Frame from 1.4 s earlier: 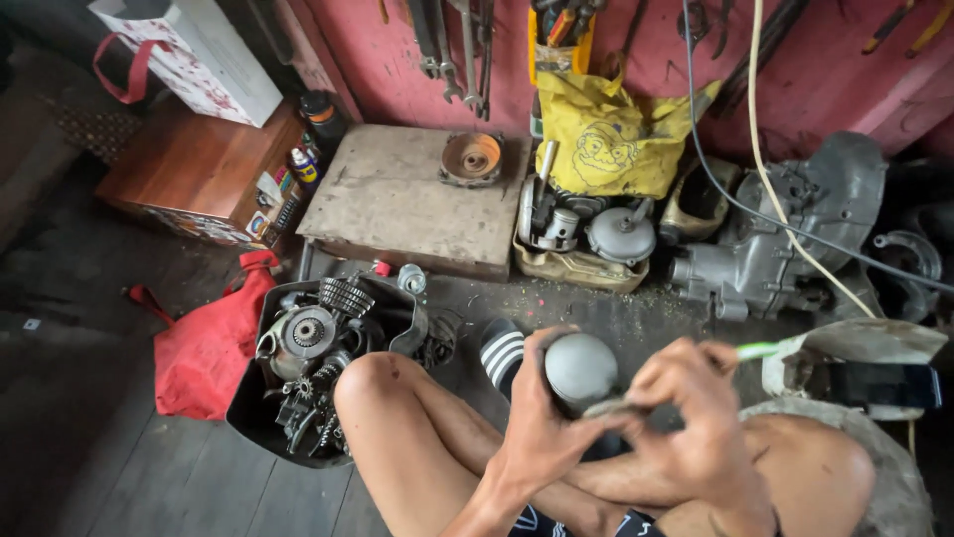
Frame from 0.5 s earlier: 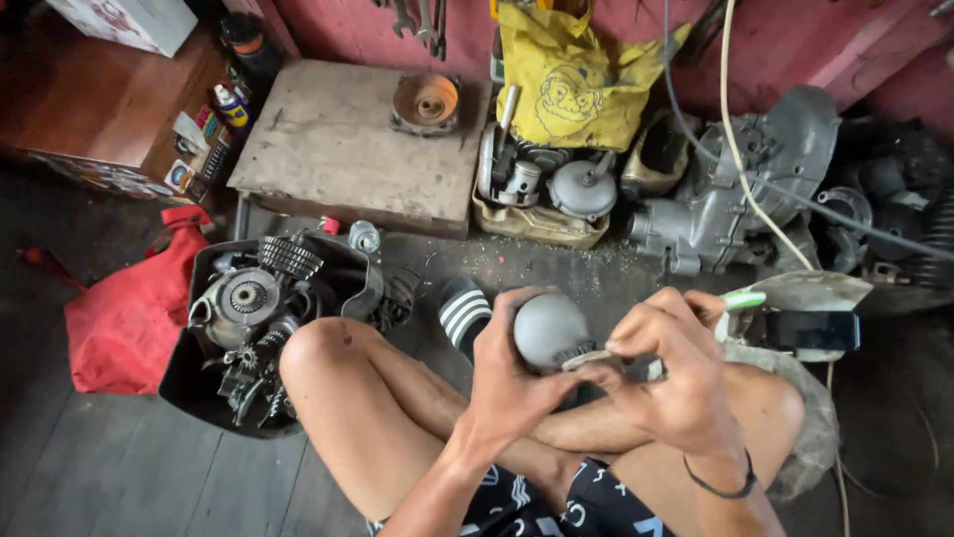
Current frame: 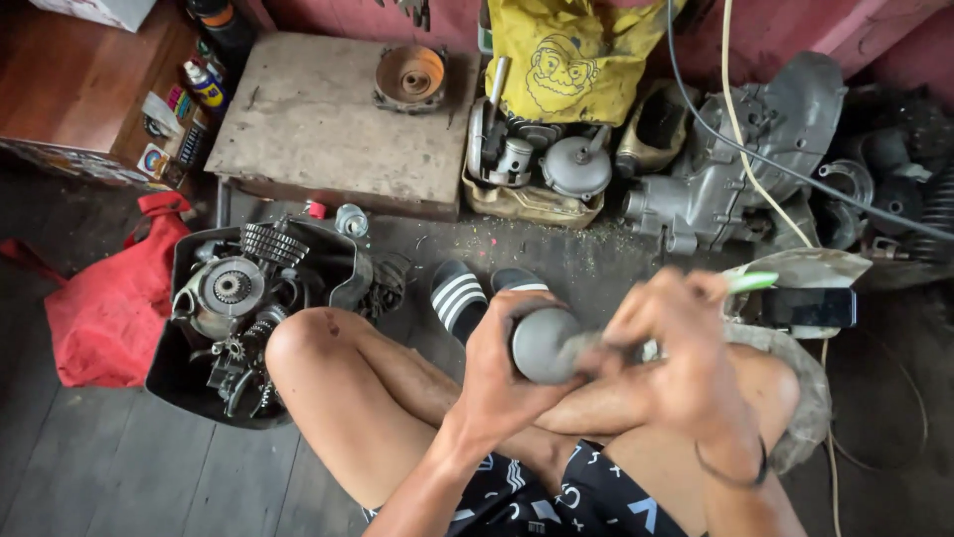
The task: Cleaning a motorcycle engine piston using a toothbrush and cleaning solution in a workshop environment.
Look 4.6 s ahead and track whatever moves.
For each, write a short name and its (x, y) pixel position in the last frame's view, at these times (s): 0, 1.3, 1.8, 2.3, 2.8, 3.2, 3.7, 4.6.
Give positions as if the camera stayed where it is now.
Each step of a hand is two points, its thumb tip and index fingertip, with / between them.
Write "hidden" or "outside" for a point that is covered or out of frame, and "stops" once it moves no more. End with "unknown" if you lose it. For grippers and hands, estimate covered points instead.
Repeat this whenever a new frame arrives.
grey domed metal piston: (546, 345) (560, 372) (564, 375) (567, 372) (570, 358) (565, 343) (564, 342) (569, 354)
green and white toothbrush: (671, 313) (684, 295) (695, 299) (680, 337) (669, 328) (724, 297) (742, 278) (668, 322)
left hand: (581, 372)/(549, 303) (581, 369)/(575, 323) (588, 378)/(581, 327) (611, 391)/(587, 332) (609, 381)/(594, 324) (583, 377)/(584, 309) (598, 377)/(581, 306) (604, 386)/(586, 326)
right hand: (586, 359)/(619, 351) (588, 352)/(623, 342) (586, 357)/(619, 355) (583, 394)/(602, 390) (579, 383)/(613, 384) (646, 345)/(645, 344) (621, 318)/(643, 312) (580, 387)/(605, 373)

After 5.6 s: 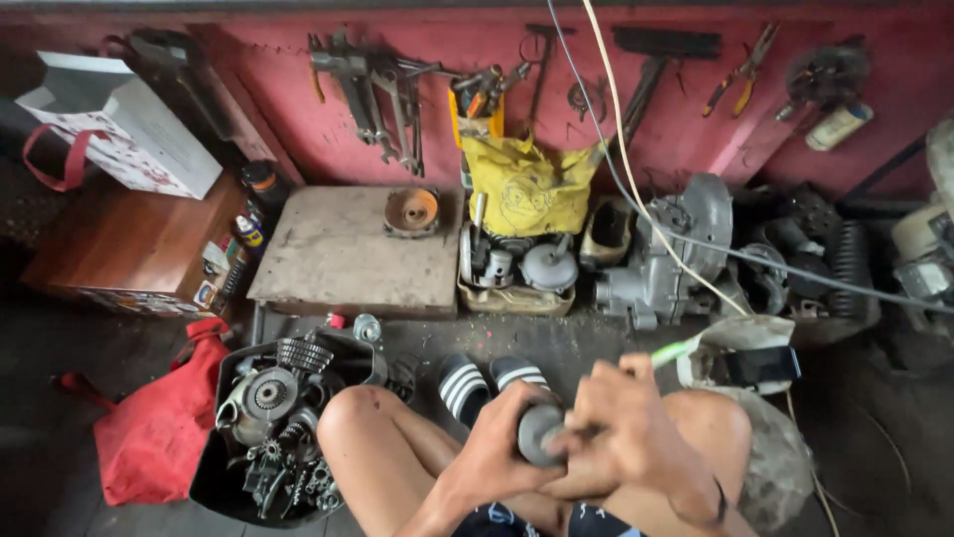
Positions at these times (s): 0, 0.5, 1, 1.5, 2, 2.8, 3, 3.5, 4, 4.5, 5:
grey domed metal piston: (541, 434) (539, 424) (525, 426) (513, 434) (509, 449) (526, 459) (530, 460) (543, 474) (539, 476) (538, 480) (535, 470)
green and white toothbrush: (622, 389) (621, 380) (621, 367) (612, 384) (598, 405) (607, 421) (608, 426) (624, 407) (640, 419) (637, 438) (625, 440)
left hand: (558, 463)/(554, 409) (562, 452)/(552, 395) (561, 457)/(533, 390) (540, 462)/(522, 398) (542, 481)/(524, 415) (561, 485)/(540, 431) (553, 493)/(542, 436) (564, 483)/(553, 436) (564, 491)/(554, 438) (570, 504)/(554, 446) (570, 499)/(549, 439)
right hand: (559, 444)/(576, 429) (555, 430)/(561, 417) (545, 414)/(575, 403) (537, 434)/(548, 427) (549, 455)/(560, 403) (563, 485)/(550, 474) (556, 494)/(545, 485) (563, 468)/(573, 453) (562, 471)/(587, 456) (572, 484)/(577, 470) (559, 485)/(577, 476)

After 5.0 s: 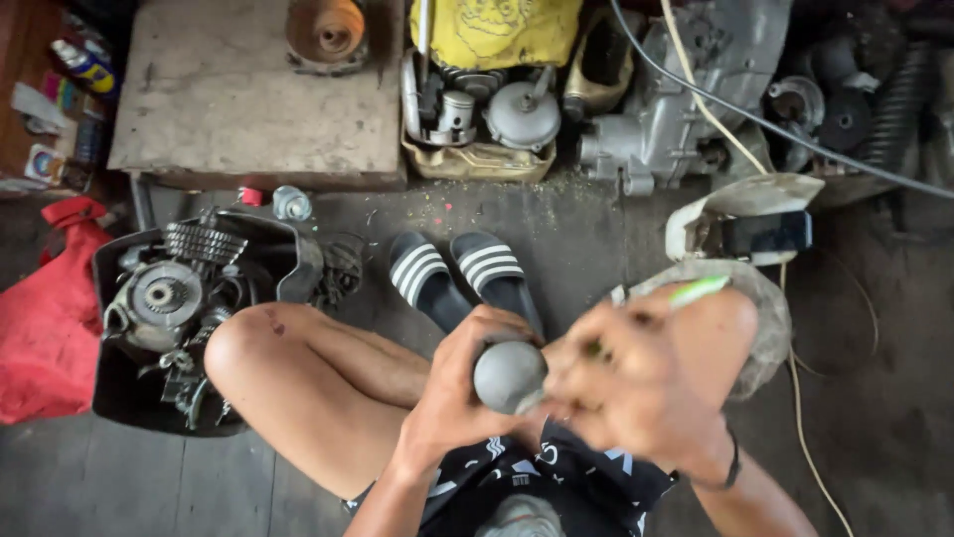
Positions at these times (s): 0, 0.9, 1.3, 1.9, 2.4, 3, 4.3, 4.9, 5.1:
grey domed metal piston: (510, 376) (492, 371) (492, 367) (490, 377) (487, 377) (483, 375) (480, 367) (468, 361) (464, 359)
green and white toothbrush: (623, 340) (624, 321) (624, 300) (594, 343) (583, 352) (602, 305) (573, 327) (577, 292) (565, 310)
left hand: (551, 405)/(527, 341) (529, 401)/(509, 336) (530, 397)/(506, 329) (523, 410)/(503, 345) (526, 426)/(502, 341) (515, 408)/(494, 338) (513, 406)/(494, 332) (499, 394)/(478, 327) (499, 389)/(475, 324)
right hand: (539, 393)/(562, 385) (538, 389)/(554, 369) (547, 382)/(547, 364) (520, 416)/(529, 400) (499, 431)/(521, 409) (523, 380)/(543, 354) (503, 400)/(504, 388) (505, 367)/(519, 344) (500, 383)/(512, 374)

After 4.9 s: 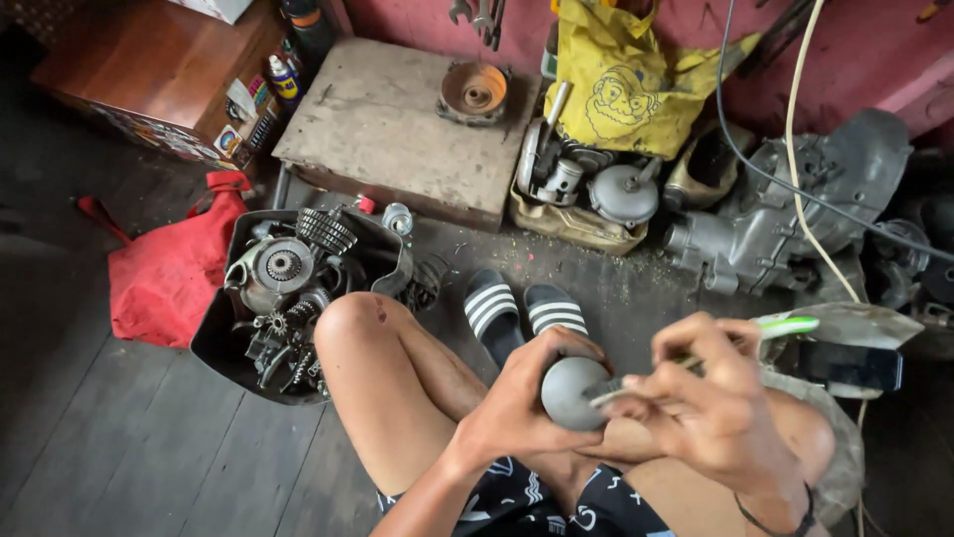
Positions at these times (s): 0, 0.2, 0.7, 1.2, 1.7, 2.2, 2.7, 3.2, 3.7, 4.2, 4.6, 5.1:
grey domed metal piston: (575, 392) (572, 389) (574, 385) (570, 382) (569, 379) (561, 380) (554, 380) (551, 380) (548, 375) (552, 375) (551, 376) (544, 374)
green and white toothbrush: (704, 358) (685, 372) (693, 352) (697, 340) (698, 332) (685, 342) (667, 356) (656, 359) (655, 350) stops
left hand: (598, 435)/(595, 363) (600, 429)/(593, 359) (595, 427)/(591, 354) (592, 422)/(586, 351) (589, 419)/(583, 344) (583, 427)/(578, 349) (577, 419)/(571, 350) (560, 414)/(563, 347) (550, 414)/(560, 342) (576, 410)/(566, 343) (572, 416)/(564, 343) (563, 410)/(556, 340)
right hand: (608, 410)/(630, 392) (598, 425)/(614, 419) (619, 412)/(617, 390) (613, 395)/(625, 375) (623, 383)/(627, 365) (605, 381)/(588, 386) (597, 400)/(587, 393) (569, 420)/(591, 401) (589, 394)/(605, 385) (579, 389)/(533, 431) (577, 416)/(584, 400) (581, 411)/(581, 393)

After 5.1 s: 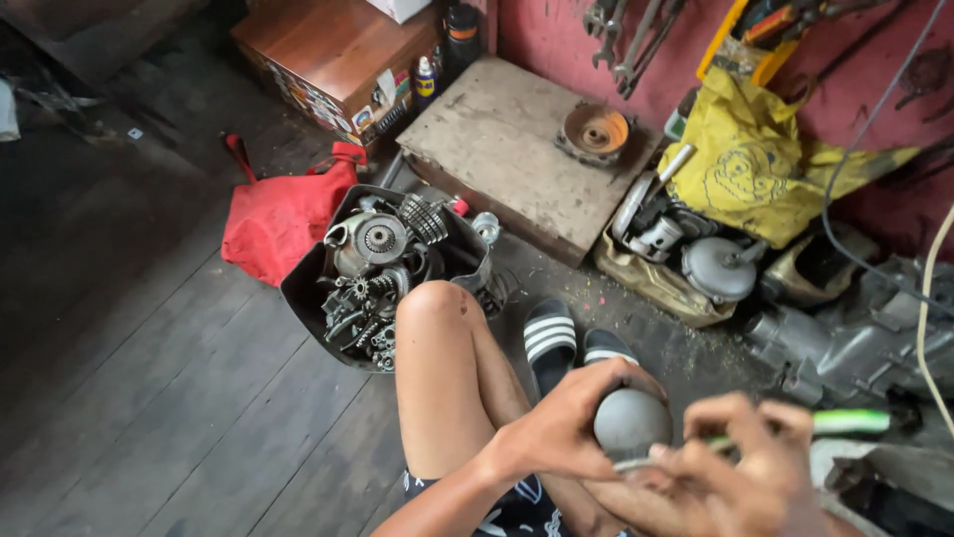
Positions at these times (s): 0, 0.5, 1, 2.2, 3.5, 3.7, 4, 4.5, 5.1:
grey domed metal piston: (632, 425) (634, 421) (630, 419) (621, 430) (631, 431) (633, 435) (632, 428) (646, 438) (655, 453)
green and white toothbrush: (750, 439) (751, 435) (762, 423) (760, 398) (748, 426) (764, 423) (740, 422) (767, 432) (813, 442)
left hand: (644, 467)/(654, 396) (638, 459)/(655, 393) (644, 464)/(653, 393) (632, 476)/(644, 398) (648, 482)/(656, 409) (646, 485)/(660, 413) (655, 476)/(658, 405) (663, 491)/(677, 422) (668, 501)/(685, 427)
right hand: (652, 476)/(659, 458) (646, 458)/(597, 479) (658, 463)/(625, 455) (681, 443)/(677, 426) (639, 473)/(650, 454) (664, 461)/(656, 453) (649, 459)/(664, 453) (672, 472)/(664, 457) (691, 474)/(698, 456)

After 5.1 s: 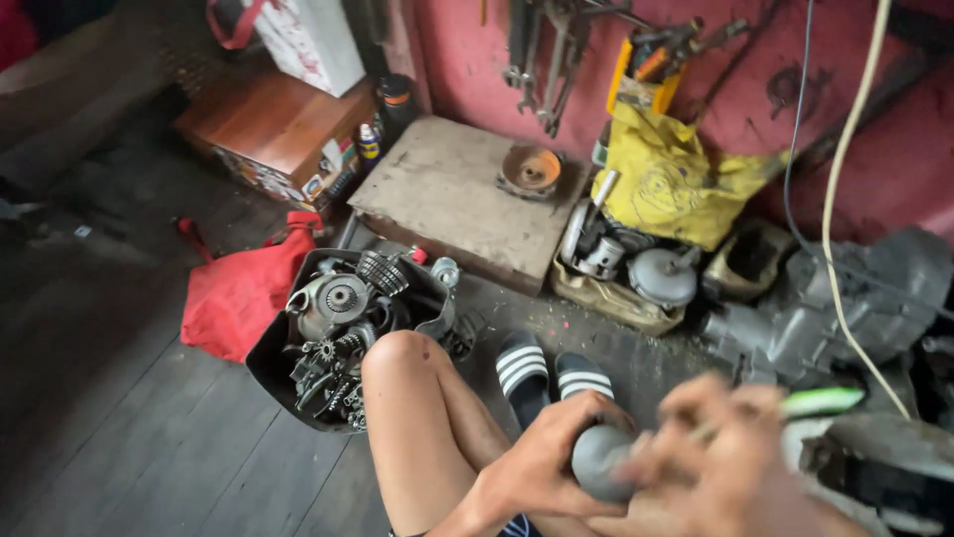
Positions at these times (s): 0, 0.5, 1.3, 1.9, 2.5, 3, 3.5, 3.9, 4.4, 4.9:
grey domed metal piston: (604, 461) (605, 464) (636, 480) (635, 475) (618, 468) (599, 465) (591, 456) (589, 442) (587, 446) (595, 454)
green and white toothbrush: (736, 424) (710, 444) (765, 450) (731, 461) (753, 445) (712, 449) (690, 451) (725, 416) (719, 425) (713, 447)
left hand: (622, 505)/(625, 431) (626, 516)/(626, 443) (670, 530)/(667, 458) (675, 523)/(669, 467) (639, 511)/(649, 442) (620, 505)/(620, 449) (611, 505)/(615, 434) (606, 490)/(612, 415) (603, 493)/(607, 420) (613, 497)/(612, 432)
right hand: (642, 475)/(643, 457) (613, 489)/(627, 478) (663, 486)/(668, 483) (646, 496)/(666, 490) (649, 503)/(660, 477) (624, 475)/(624, 493) (595, 500)/(621, 481) (641, 435)/(616, 451) (624, 472)/(634, 455) (637, 493)/(629, 473)

